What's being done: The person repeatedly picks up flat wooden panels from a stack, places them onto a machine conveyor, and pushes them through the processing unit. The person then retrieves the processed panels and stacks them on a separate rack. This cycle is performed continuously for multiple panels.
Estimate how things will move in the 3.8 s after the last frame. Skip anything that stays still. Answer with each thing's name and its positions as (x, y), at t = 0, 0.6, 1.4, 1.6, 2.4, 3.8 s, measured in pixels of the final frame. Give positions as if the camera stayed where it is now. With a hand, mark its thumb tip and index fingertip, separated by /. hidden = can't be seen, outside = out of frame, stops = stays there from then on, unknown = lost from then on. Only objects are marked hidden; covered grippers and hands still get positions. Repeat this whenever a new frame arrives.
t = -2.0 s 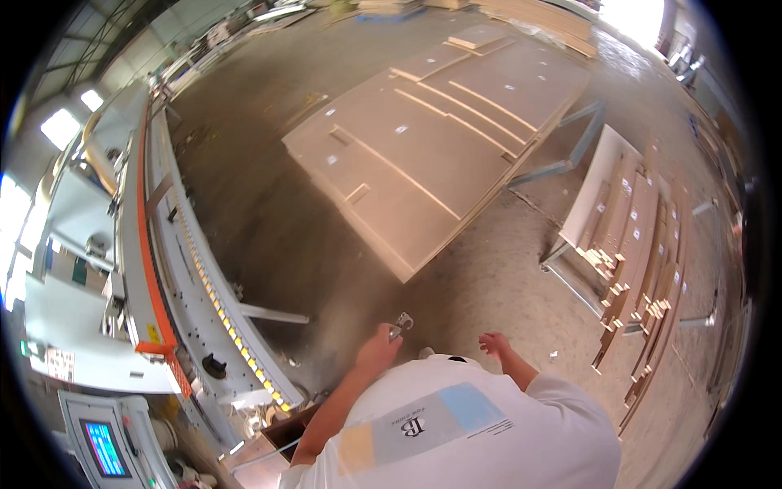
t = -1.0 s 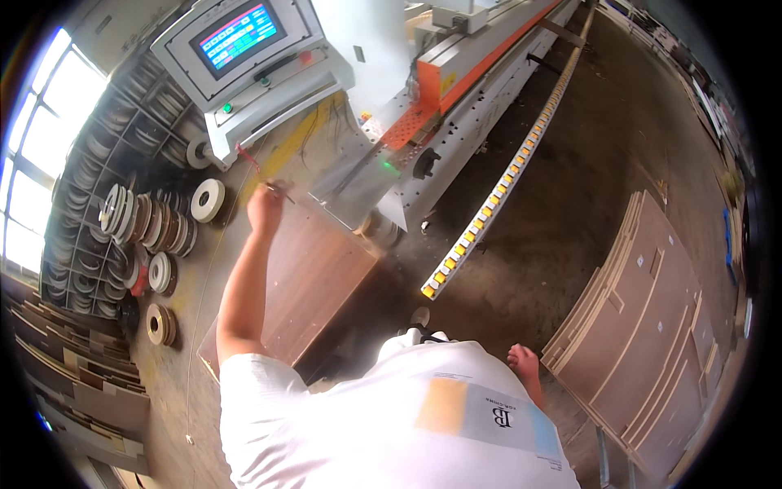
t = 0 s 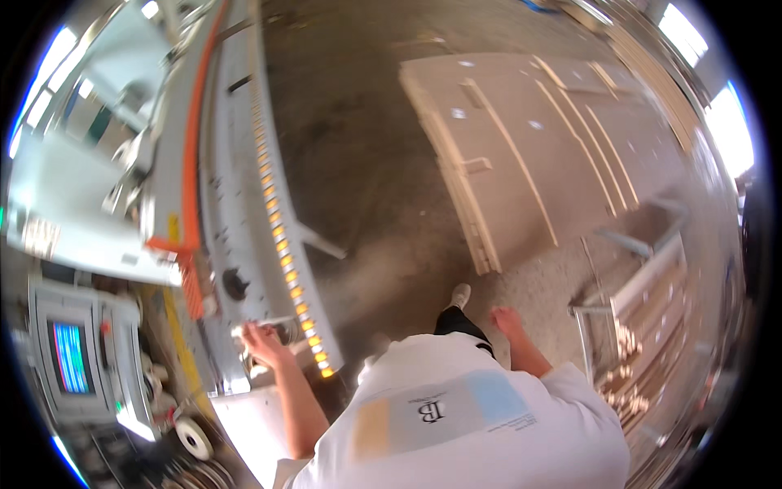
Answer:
large long wooden panel: (550, 152) (556, 160) (549, 162) (551, 173) (548, 193) (519, 201)
left hand: (253, 327)/(248, 324) (423, 315)/(417, 310) (434, 304)/(428, 300) (423, 303)/(419, 301) (442, 294)/(438, 294) (488, 198)/(484, 202)
right hand: (495, 310)/(493, 318) (552, 250)/(550, 263) (547, 249)/(556, 271) (544, 263)/(546, 280) (592, 299)/(577, 304) (568, 335)/(554, 335)

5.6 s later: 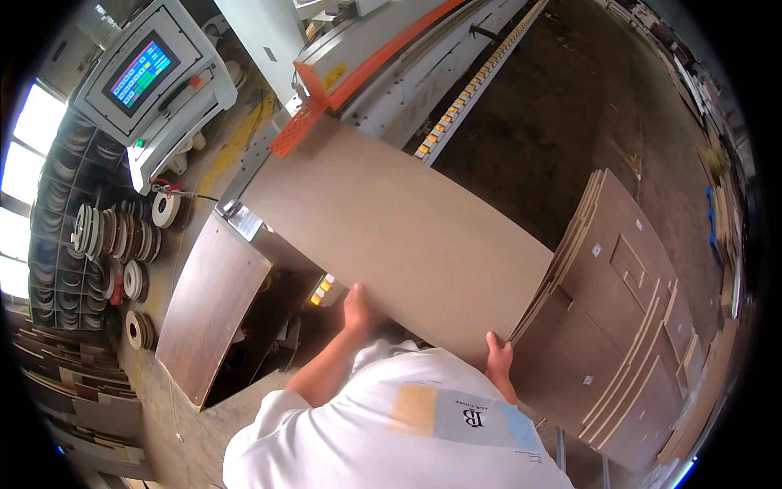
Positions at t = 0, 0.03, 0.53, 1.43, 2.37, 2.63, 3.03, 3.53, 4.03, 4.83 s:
large long wooden panel: (397, 232) (398, 232) (439, 201) (565, 13) stops
small wooden panel: (587, 260) (587, 260) (587, 260) (587, 260) (583, 258) (596, 260) (621, 261) (609, 297) (510, 224) (328, 177)
left hand: (360, 285)/(374, 285) (362, 282)/(376, 282) (388, 236)/(395, 244) (536, 283)/(533, 285) (550, 266)/(545, 260) (568, 267)/(561, 260) (595, 263)/(588, 261) (534, 256)/(556, 256) (460, 254)/(462, 243) (322, 209)/(309, 206)
right hand: (492, 333)/(495, 334) (494, 331)/(497, 331) (512, 310)/(509, 308) (464, 408)/(454, 405) unknown

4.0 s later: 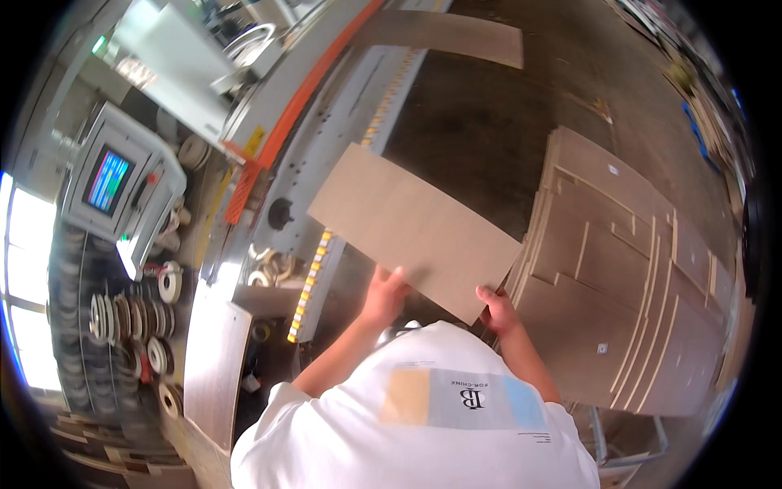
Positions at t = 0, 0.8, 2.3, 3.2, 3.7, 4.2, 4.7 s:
small wooden panel: (413, 230) (286, 239) (415, 15) stops
narrow oblong wooden panel: (607, 169) (607, 169) (607, 169) (611, 171) (614, 140) (615, 91) (624, 151)
left hand: (395, 268)/(398, 257) (282, 257)/(274, 256) (442, 164)/(444, 164) (554, 163)/(547, 162) (551, 140)/(545, 140) (586, 104)/(587, 104) (575, 132)/(582, 142)
right hand: (478, 289)/(472, 279) (438, 286)/(441, 284) (515, 297)/(509, 301) (499, 281)/(493, 288) (558, 210)/(564, 217) (600, 128)/(613, 119) (687, 145)/(685, 161)

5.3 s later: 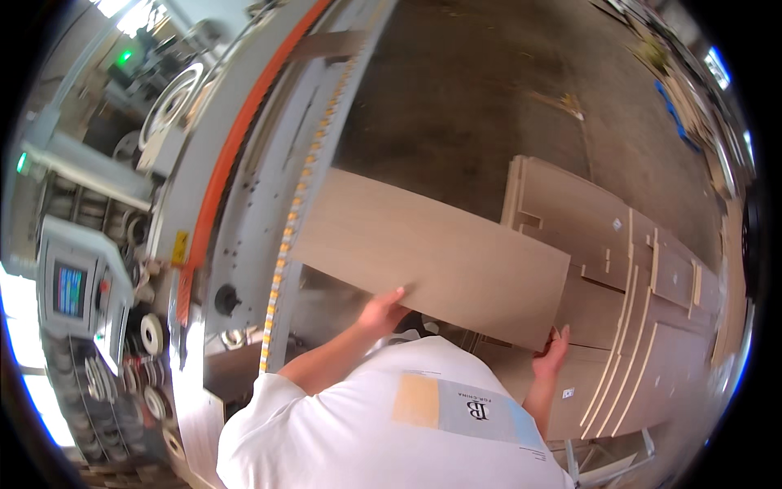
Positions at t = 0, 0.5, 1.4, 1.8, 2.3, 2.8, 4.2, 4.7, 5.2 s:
narrow oblong wooden panel: (428, 257) (291, 346) (190, 381) (192, 372) (242, 400) (242, 400) (242, 400) (242, 400) hidden
left hand: (403, 290)/(410, 278) (315, 357)/(325, 348) (250, 364)/(238, 359) (252, 338)/(241, 332) (254, 314)/(249, 303) (329, 350)/(331, 353) (477, 401)/(476, 398) (495, 416)/(496, 415) (528, 443)/(526, 438)
right hand: (569, 326)/(549, 320) (460, 321)/(456, 320) (348, 383)/(356, 382) (354, 355)/(359, 353) (376, 392)/(390, 381) (405, 456)/(395, 450) (503, 477)/(498, 476) (586, 443)/(579, 444) (610, 420)/(601, 431)

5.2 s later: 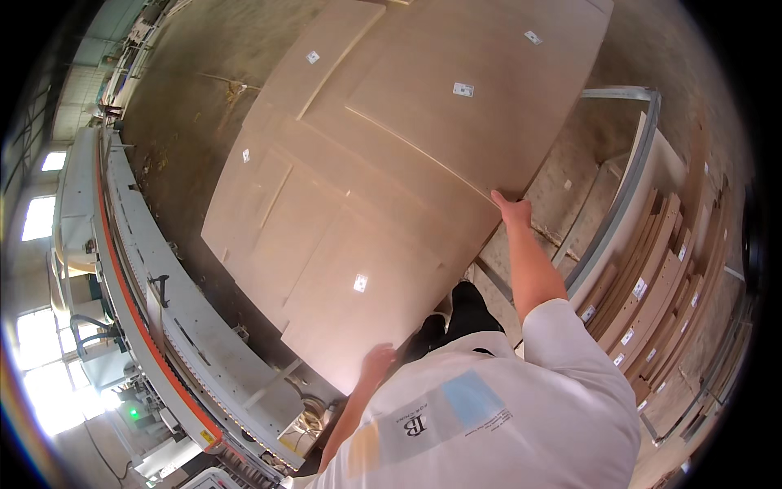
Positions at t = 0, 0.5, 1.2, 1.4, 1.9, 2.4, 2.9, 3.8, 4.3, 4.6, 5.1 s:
squarish wooden panel: (455, 104) (466, 143) (462, 145) (447, 144) (400, 234) (321, 366) (325, 438) (272, 453) (262, 468) (261, 464) (248, 450)
left hand: (392, 355)/(392, 349) (400, 340)/(399, 335) (413, 297)/(418, 289) (402, 241)/(406, 230) (364, 246)/(364, 248) (356, 396)/(347, 382) (362, 453)/(355, 442) (307, 451)/(309, 450) (301, 459)/(305, 452) (300, 453)/(304, 447) (277, 442)/(281, 435)
right hand: (494, 194)/(522, 202) (504, 234)/(507, 235) (526, 214)/(527, 203) (519, 231)/(520, 211) (522, 245)/(513, 227) (443, 282)/(434, 294) (351, 377)/(361, 369) (286, 414)/(293, 407) (287, 435)/(292, 429) (299, 413)/(303, 403) (330, 409)/(335, 403)

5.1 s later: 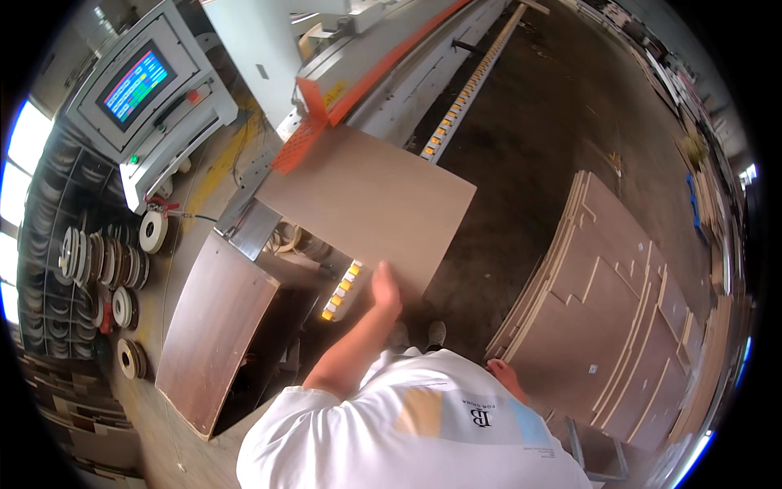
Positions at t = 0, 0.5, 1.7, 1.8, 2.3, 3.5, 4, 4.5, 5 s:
squarish wooden panel: (369, 208) (432, 180) (589, 203) (589, 203) (589, 203) (589, 203) hidden hidden hidden
wide rectangular wooden panel: (635, 367) (635, 367) (634, 372) (634, 372) (630, 376) (605, 376) (639, 393) (629, 377) (602, 374)
left hand: (382, 262)/(390, 266) (412, 232)/(419, 240) (502, 383)/(498, 383) (503, 384)/(499, 385) (514, 398)/(508, 396) (517, 393)/(513, 392) (579, 389)/(575, 389) (652, 357)/(645, 360) (602, 367)/(600, 365)
right hand: (490, 363)/(489, 363) (480, 420)/(478, 417) (593, 424)/(585, 427) (594, 424)/(585, 427) (589, 419)/(579, 424) (558, 432)/(553, 432) (613, 455)/(613, 456) (602, 452)/(610, 451) (581, 453)/(573, 446)

